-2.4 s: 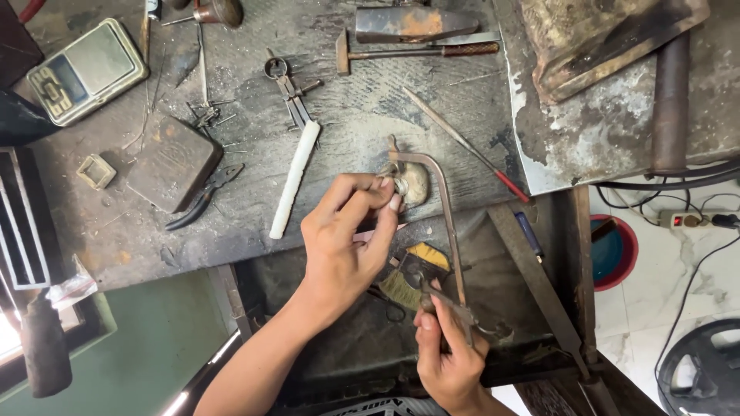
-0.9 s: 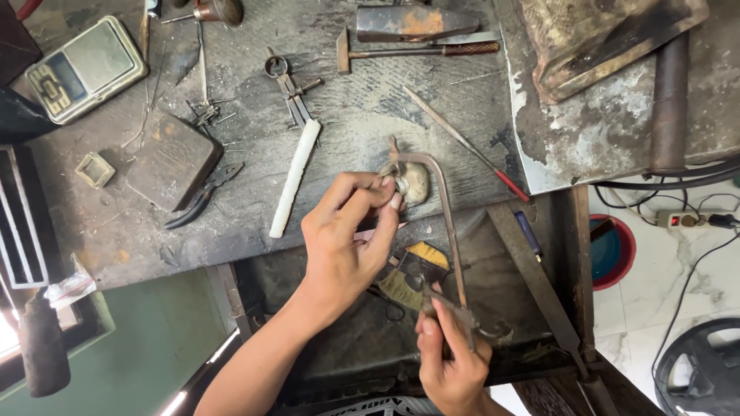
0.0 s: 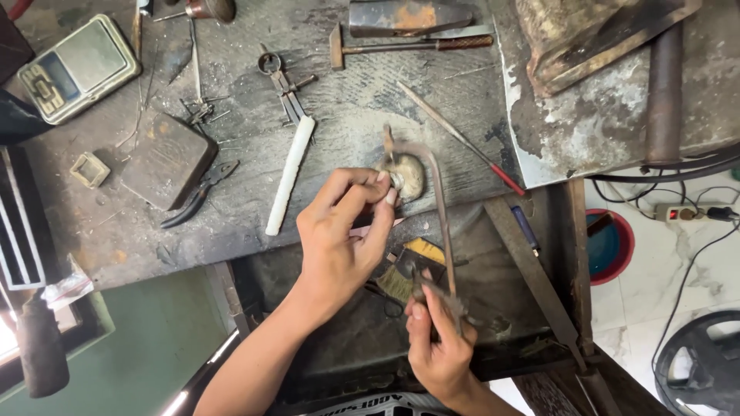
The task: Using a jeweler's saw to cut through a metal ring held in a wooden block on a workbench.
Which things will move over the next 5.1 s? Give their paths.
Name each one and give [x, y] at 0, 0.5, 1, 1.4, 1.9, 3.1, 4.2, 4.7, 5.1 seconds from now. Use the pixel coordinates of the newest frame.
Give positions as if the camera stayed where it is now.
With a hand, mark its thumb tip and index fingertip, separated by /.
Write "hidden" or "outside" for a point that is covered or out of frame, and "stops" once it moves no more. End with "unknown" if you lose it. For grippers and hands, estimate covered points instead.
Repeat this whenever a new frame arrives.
jeweler's saw: [446, 237] [510, 240] [584, 226] [565, 212] [549, 213] [549, 210] [547, 209] [525, 217] [465, 223]
small silver ring: [394, 181] [394, 180] [384, 180] [381, 188] [381, 190] [389, 198] [333, 182] stops
white wax stick: [290, 176] [290, 176] [290, 176] [290, 176] [290, 176] [290, 176] [290, 176] [282, 166] [389, 238]
left hand: [390, 192]/[384, 202] [389, 188]/[382, 199] [378, 191]/[383, 170] [381, 202]/[382, 179] [381, 207]/[362, 150] [389, 215]/[369, 154] [329, 191]/[330, 161] [285, 163]/[277, 146] [389, 236]/[402, 219]
right hand: [417, 308]/[422, 289] [446, 313]/[454, 290] [487, 277]/[499, 262] [479, 274]/[491, 254] [476, 271]/[492, 248] [479, 272]/[493, 249] [479, 270]/[491, 253] [458, 277]/[478, 258] [437, 290]/[450, 268]

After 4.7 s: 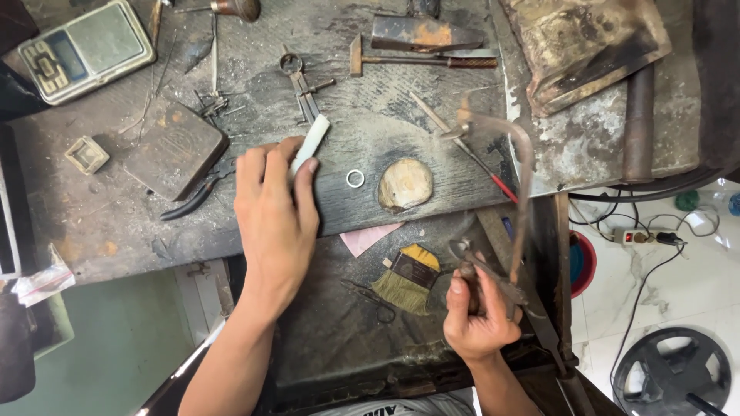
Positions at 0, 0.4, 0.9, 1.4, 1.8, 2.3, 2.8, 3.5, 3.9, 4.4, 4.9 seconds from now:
jeweler's saw: [520, 225] [463, 230] [436, 234] [469, 223] [484, 208] [458, 202] [454, 203] [458, 229] [459, 229] [456, 204] [466, 224]
small silver ring: [355, 178] [355, 178] [355, 178] [388, 191] [415, 188] stops
white wax stick: [297, 165] [397, 240] [301, 168] [255, 157] stops
left hand: [306, 161]/[298, 144] [404, 235]/[415, 220] [303, 164]/[299, 146] [384, 198]/[388, 187] [413, 197]/[413, 185] [408, 193]/[408, 184] [410, 192]/[404, 187] stops
right hand: [457, 281]/[475, 263] [436, 294]/[448, 273] [426, 289]/[436, 272] [440, 289]/[456, 268] [452, 296]/[459, 266] [444, 288]/[444, 264] [440, 284]/[441, 262] [451, 312]/[451, 291] [451, 312]/[452, 292] [445, 290]/[446, 266] [462, 312]/[459, 287]

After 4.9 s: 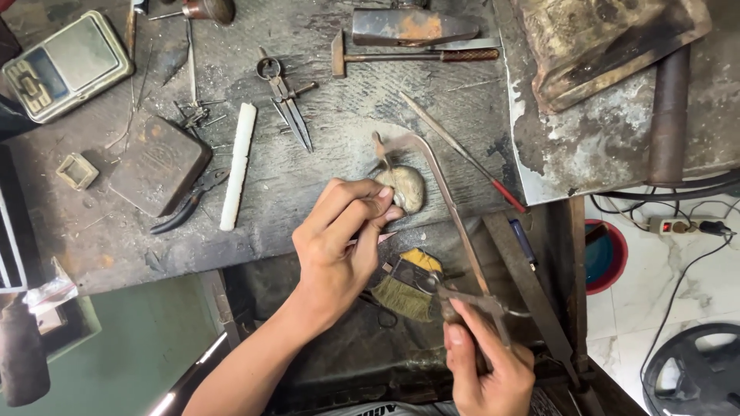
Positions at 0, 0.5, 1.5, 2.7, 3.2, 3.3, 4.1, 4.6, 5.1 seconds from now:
jeweler's saw: [464, 235] [454, 215] [452, 206] [455, 212] [456, 224] [459, 221] [448, 203] [451, 206] [457, 220]
right hand: [457, 332]/[455, 303] [446, 312]/[447, 281] [445, 307]/[445, 273] [453, 313]/[451, 280] [458, 321]/[454, 287] [465, 326]/[459, 291] [448, 305]/[443, 270] [453, 312]/[448, 279] [459, 324]/[456, 289]

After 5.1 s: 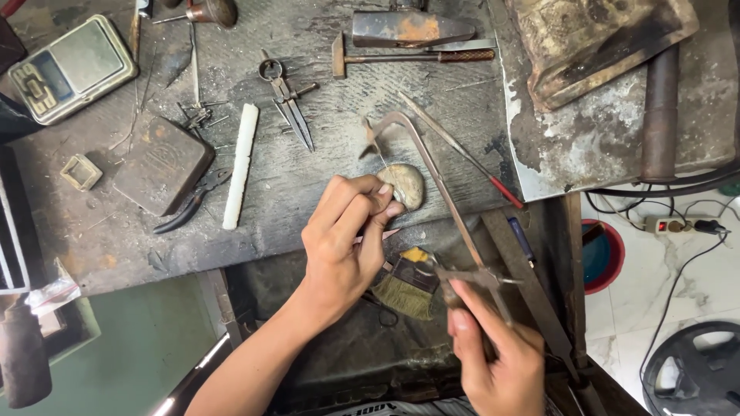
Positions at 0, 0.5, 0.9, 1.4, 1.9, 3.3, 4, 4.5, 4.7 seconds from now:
jeweler's saw: [456, 215] [451, 197] [450, 207] [453, 197] [461, 220] [462, 224] [459, 225] [452, 226] [448, 211]
right hand: [459, 317]/[456, 283] [451, 300]/[448, 265] [454, 308]/[449, 274] [447, 300]/[447, 265] [459, 321]/[455, 288] [450, 325]/[452, 293] [446, 324]/[449, 293] [446, 324]/[447, 295] [440, 306]/[441, 277]

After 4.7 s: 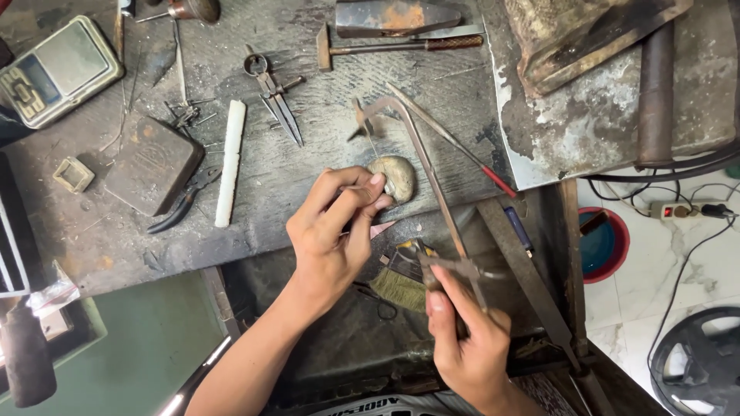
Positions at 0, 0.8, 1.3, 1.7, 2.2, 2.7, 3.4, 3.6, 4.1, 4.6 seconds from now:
jeweler's saw: [441, 203] [443, 208] [451, 223] [446, 214] [444, 212] [451, 233] [451, 227] [443, 200] [452, 228] [451, 213]
right hand: [434, 299]/[435, 270] [438, 308]/[438, 277] [448, 321]/[448, 291] [437, 310]/[437, 280] [431, 307]/[432, 277] [435, 323]/[438, 296] [446, 324]/[446, 296] [432, 297]/[432, 267] [445, 328]/[445, 297] [438, 314]/[440, 283]

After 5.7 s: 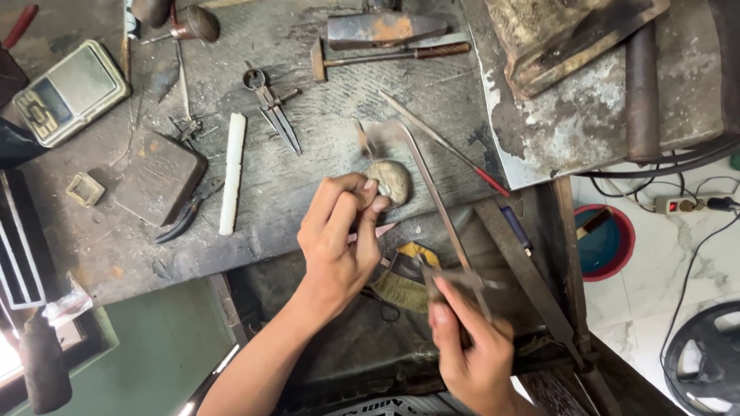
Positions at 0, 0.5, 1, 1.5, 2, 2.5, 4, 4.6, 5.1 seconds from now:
jeweler's saw: [445, 220] [434, 201] [444, 222] [446, 234] [441, 216] [441, 224] [450, 234] [448, 225] [441, 205]
right hand: [440, 312]/[437, 281] [427, 295]/[428, 264] [439, 316]/[437, 283] [444, 324]/[444, 297] [435, 306]/[434, 278] [425, 308]/[427, 282] [429, 314]/[432, 292] [447, 322]/[449, 289] [445, 303]/[442, 268]

